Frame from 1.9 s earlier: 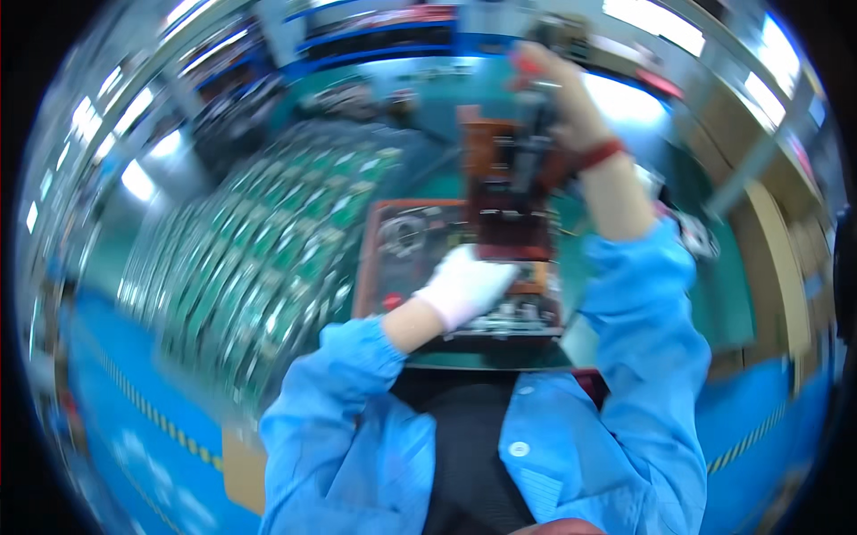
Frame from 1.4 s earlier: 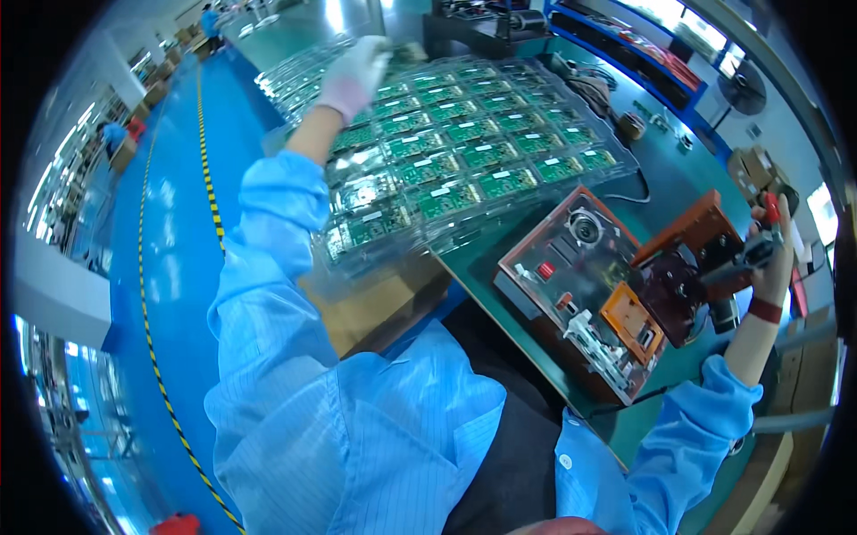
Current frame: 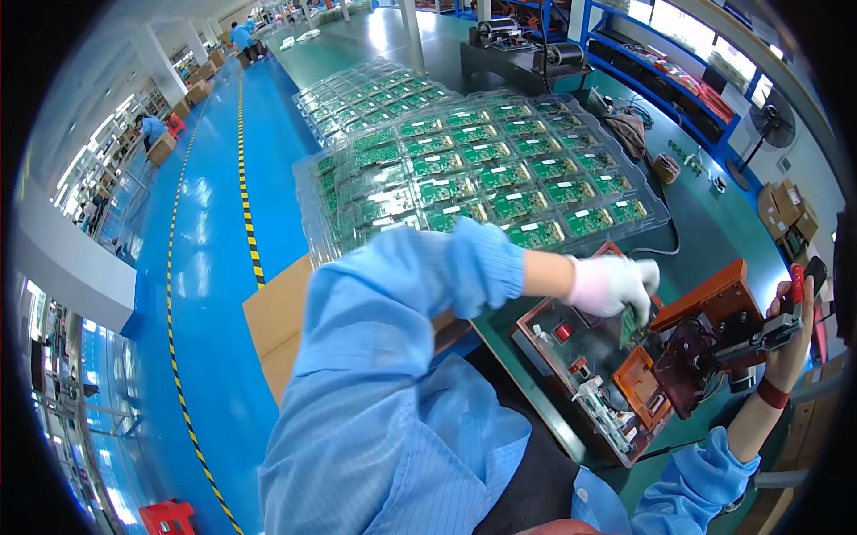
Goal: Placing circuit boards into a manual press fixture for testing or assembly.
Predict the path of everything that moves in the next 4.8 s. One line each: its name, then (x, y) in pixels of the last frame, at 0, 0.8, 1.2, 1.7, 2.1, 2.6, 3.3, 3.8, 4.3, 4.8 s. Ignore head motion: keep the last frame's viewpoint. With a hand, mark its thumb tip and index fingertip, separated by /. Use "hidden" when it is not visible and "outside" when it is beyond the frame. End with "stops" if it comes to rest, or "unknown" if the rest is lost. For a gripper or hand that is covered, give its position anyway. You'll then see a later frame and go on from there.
red-handled press lever: (798, 284) (796, 288) (795, 284) hidden hidden hidden hidden hidden (736, 354) (740, 369)
black remote control: (814, 274) (814, 281) (811, 277) hidden hidden hidden hidden hidden (717, 371) (676, 401)
green circuit board: (631, 325) (645, 335) (652, 340) (650, 365) (648, 383) (649, 386) (647, 386) (644, 374) stops
left hand: (619, 313)/(632, 324) (633, 360)/(639, 338) (643, 328)/(641, 323) (674, 364)/(687, 360) (670, 366)/(680, 360) (674, 365)/(682, 359) (665, 370)/(670, 359) (652, 370)/(661, 354) (601, 326)/(609, 310) (610, 332)/(616, 325)
right hand: (807, 283)/(790, 283) (804, 291)/(786, 293) (799, 290)/(784, 280) (782, 290)/(782, 275) (784, 296)/(774, 296) (796, 299)/(785, 298) (787, 280)/(781, 282) (791, 280)/(784, 269) (714, 342)/(733, 348) (656, 407)/(673, 391)

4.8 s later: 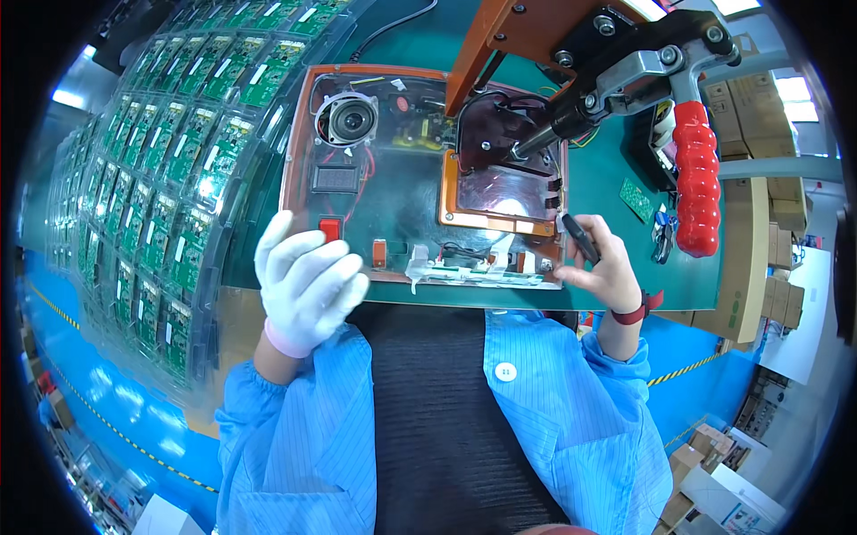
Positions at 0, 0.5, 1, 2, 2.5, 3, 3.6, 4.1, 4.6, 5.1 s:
black remote control: (581, 239) (614, 197) (599, 172) (595, 168) (593, 168) (590, 170) (587, 171) (586, 251) (587, 161) (581, 148)
left hand: (363, 276)/(361, 259) (456, 251)/(465, 237) (463, 244)/(462, 228) (466, 245)/(466, 228) unknown
right hand: (553, 272)/(564, 224) (596, 197)/(595, 181) (614, 168)/(596, 160) (610, 166)/(590, 154) (605, 165)/(588, 155) (597, 166)/(583, 159) (597, 166)/(583, 159) (594, 259)/(562, 223) (597, 173)/(594, 146) (580, 164)/(573, 139)

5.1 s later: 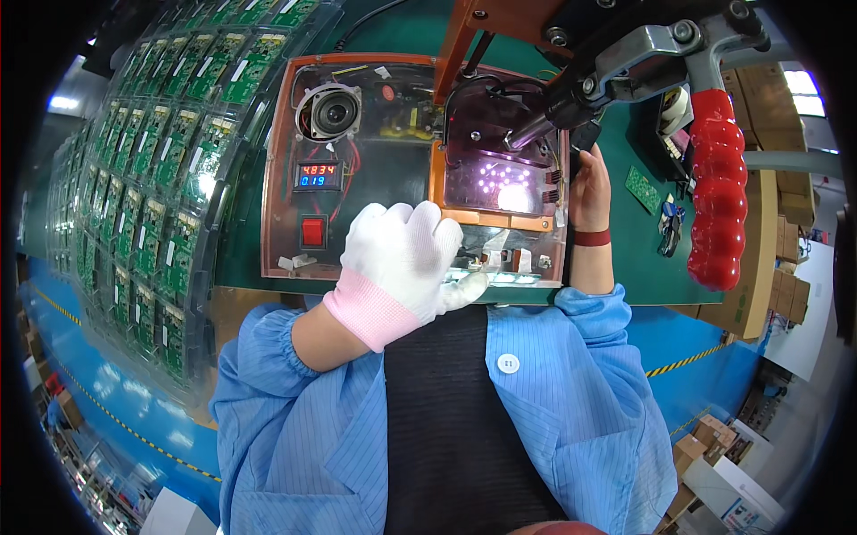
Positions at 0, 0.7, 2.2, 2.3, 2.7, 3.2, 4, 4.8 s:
black remote control: (584, 139) (583, 142) (547, 268) (530, 269) (518, 261) (518, 257) (531, 264) (529, 265)
left hand: (471, 273)/(432, 244) (438, 276)/(440, 250) (431, 278)/(434, 256) (430, 278)/(433, 256) (426, 279)/(428, 256) (429, 273)/(430, 252) (413, 277)/(435, 256) (420, 279)/(434, 256)
right hand: (582, 157)/(575, 129) (578, 164)/(571, 132) (524, 282)/(535, 257) (515, 288)/(525, 262) (503, 286)/(511, 254) (503, 282)/(511, 250) (513, 293)/(521, 259) (521, 286)/(520, 261)

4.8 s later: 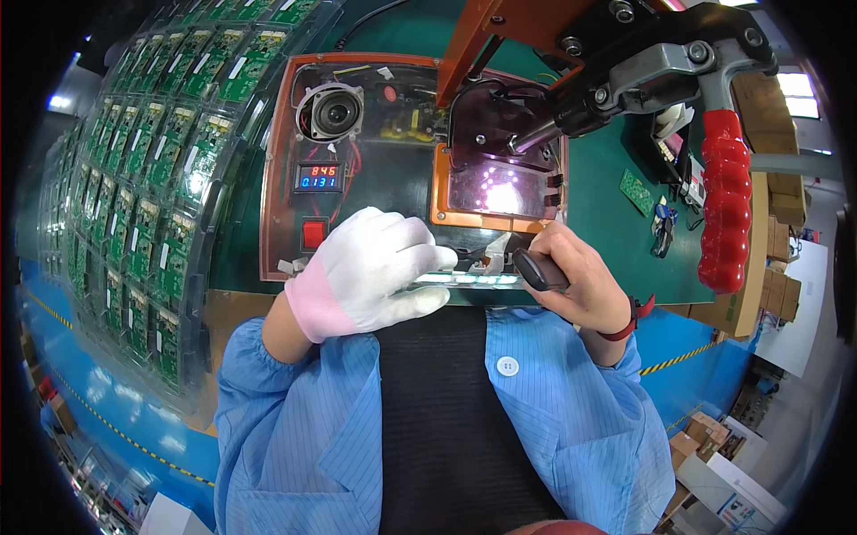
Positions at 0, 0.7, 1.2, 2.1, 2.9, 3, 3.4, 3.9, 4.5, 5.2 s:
red-handled press lever: (726, 201) (726, 201) (726, 201) (726, 201) (726, 201) (726, 201) (726, 201) (726, 201) (726, 201) (760, 280)
black remote control: (538, 269) (540, 274) (596, 168) (586, 175) (585, 167) (585, 167) (583, 168) (585, 173) (597, 169) (744, 419)
right hand: (531, 289)/(531, 265) (535, 293)/(534, 267) (601, 173)/(583, 171) (601, 173)/(583, 173) (593, 168)/(583, 150) (588, 171)/(579, 149) (584, 173)/(575, 154) (585, 175)/(575, 156) (581, 168)/(579, 155) (742, 288)/(828, 297)

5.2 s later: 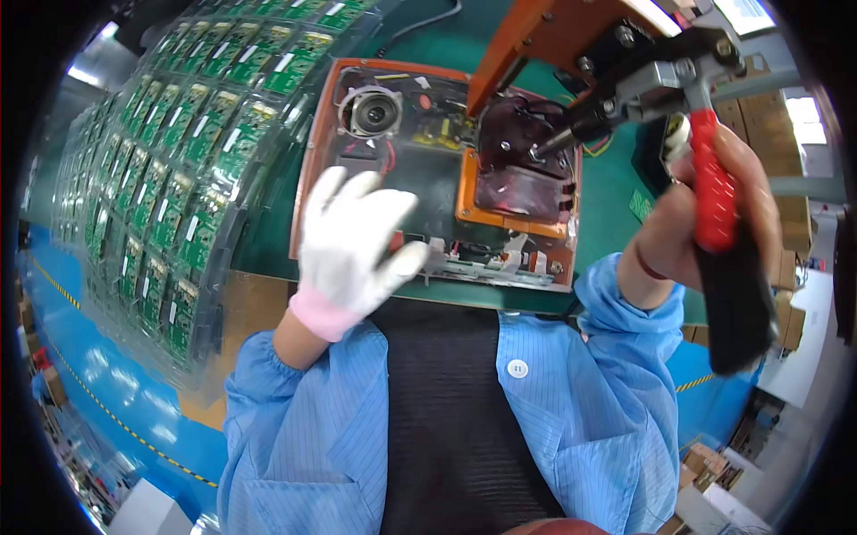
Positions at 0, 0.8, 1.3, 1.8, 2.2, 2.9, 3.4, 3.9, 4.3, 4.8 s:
black remote control: (737, 297) hidden hidden hidden hidden hidden hidden hidden hidden (673, 244)
green circuit board: (517, 194) (194, 246) (89, 285) hidden hidden hidden hidden hidden hidden hidden
green circuit board: hidden hidden hidden (98, 248) (178, 167) (481, 206) (530, 206) (519, 194) stops
left hand: (428, 251)/(410, 203) (431, 317)/(429, 305) (76, 312)/(71, 297) (87, 280)/(85, 264) (133, 179)/(148, 163) (449, 227)/(477, 191) (517, 224)/(523, 198) (530, 263)/(523, 209) (491, 263)/(483, 210) (368, 265)/(362, 241)

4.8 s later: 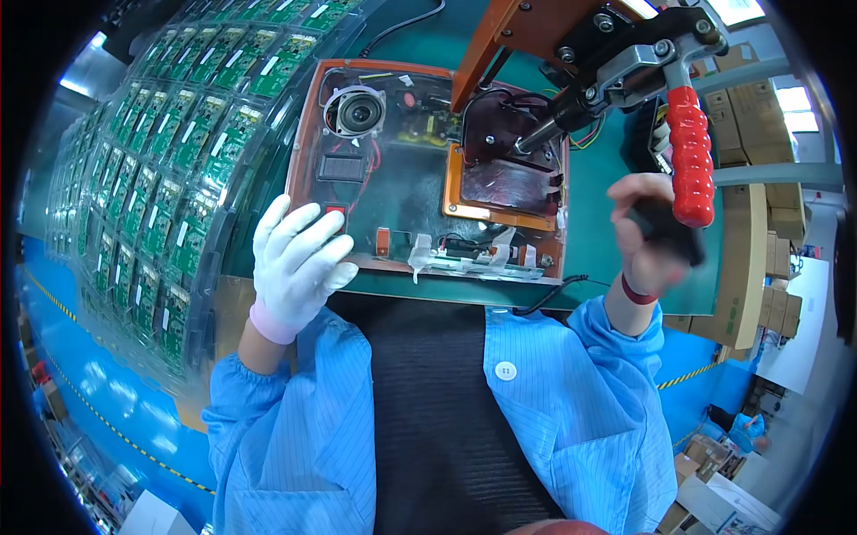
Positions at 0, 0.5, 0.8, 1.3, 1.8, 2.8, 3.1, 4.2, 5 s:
black remote control: (666, 230) (574, 234) (613, 191) (596, 170) (602, 170) (604, 169) (601, 171) (595, 215) (589, 162)
left hand: (354, 261)/(348, 236) (426, 245)/(435, 224) (440, 234)/(463, 211) (445, 234)/(468, 216) (455, 233)/(467, 219) (457, 231)/(466, 216) (461, 230)/(465, 217) (454, 238)/(458, 224) (476, 254)/(457, 228)
right hand: (604, 219)/(642, 179) (553, 265)/(563, 218) (604, 197)/(601, 173) (609, 166)/(593, 157) (618, 168)/(604, 159) (622, 168)/(606, 157) (617, 169)/(600, 161) (607, 217)/(581, 203) (595, 174)/(587, 146)

